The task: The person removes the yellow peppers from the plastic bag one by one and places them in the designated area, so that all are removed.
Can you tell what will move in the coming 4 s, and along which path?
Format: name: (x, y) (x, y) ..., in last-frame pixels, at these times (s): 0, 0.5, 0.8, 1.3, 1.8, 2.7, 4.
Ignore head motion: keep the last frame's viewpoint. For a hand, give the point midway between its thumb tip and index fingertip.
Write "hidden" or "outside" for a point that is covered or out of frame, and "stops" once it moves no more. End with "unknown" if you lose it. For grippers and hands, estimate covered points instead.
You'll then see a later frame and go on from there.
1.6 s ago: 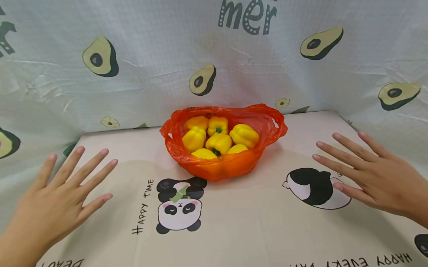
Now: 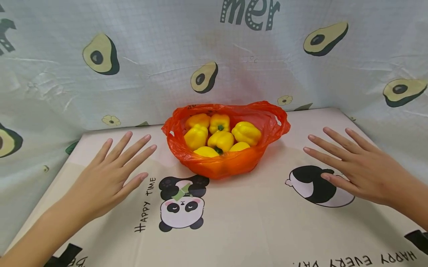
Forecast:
left hand: (149, 162) (159, 154) (161, 149) (163, 138) (174, 126) (197, 115) (245, 128)

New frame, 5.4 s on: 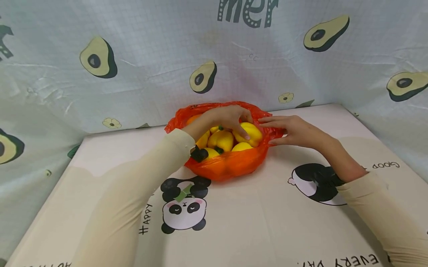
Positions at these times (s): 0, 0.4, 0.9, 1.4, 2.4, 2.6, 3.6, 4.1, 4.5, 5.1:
yellow bell pepper: (248, 134) (247, 134) (246, 135) (246, 134) (221, 118) (210, 122) (176, 121) (159, 122) (148, 126) (133, 129)
left hand: (248, 132) (249, 130) (254, 137) (252, 135) (227, 118) (216, 122) (181, 120) (162, 120) (151, 124) (135, 125)

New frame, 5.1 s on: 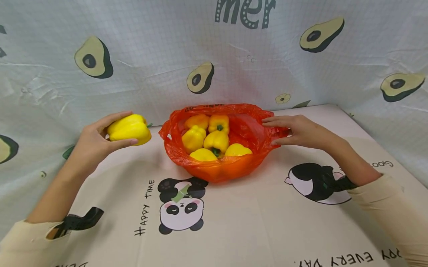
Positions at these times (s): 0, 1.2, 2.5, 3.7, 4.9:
yellow bell pepper: (130, 131) (125, 146) (111, 139) stops
left hand: (133, 127) (125, 142) (110, 136) (106, 133) (127, 124)

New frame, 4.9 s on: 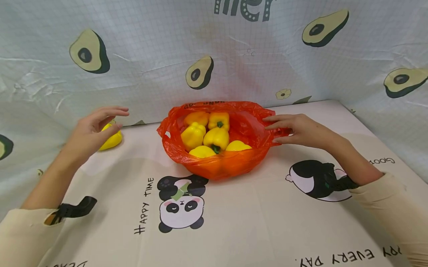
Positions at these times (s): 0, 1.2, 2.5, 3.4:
left hand: (124, 120) (186, 112) (220, 132) (239, 143)
right hand: (267, 138) (266, 137) (264, 129) (263, 128)

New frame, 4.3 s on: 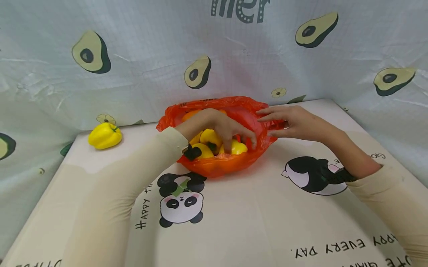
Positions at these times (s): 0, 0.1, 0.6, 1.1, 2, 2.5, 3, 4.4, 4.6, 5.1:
yellow bell pepper: (235, 148) (236, 147) (237, 137) (236, 125) (210, 113) (197, 108) (185, 109) (140, 125) (135, 128) (122, 125)
left hand: (238, 153) (240, 151) (236, 143) (238, 133) (212, 124) (202, 114) (186, 114) (139, 131) (132, 131) (118, 127)

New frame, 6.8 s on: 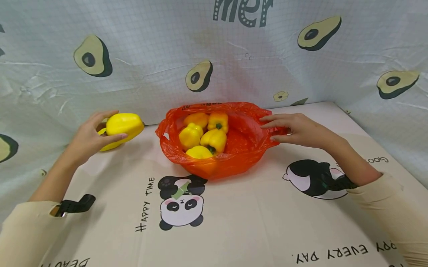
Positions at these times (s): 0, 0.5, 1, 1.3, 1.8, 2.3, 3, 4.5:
yellow bell pepper: (125, 127) (126, 128) (128, 124) (130, 125) (132, 129) (128, 135) stops
left hand: (120, 123) (123, 125) (127, 122) (130, 123) (132, 128) (128, 133) stops

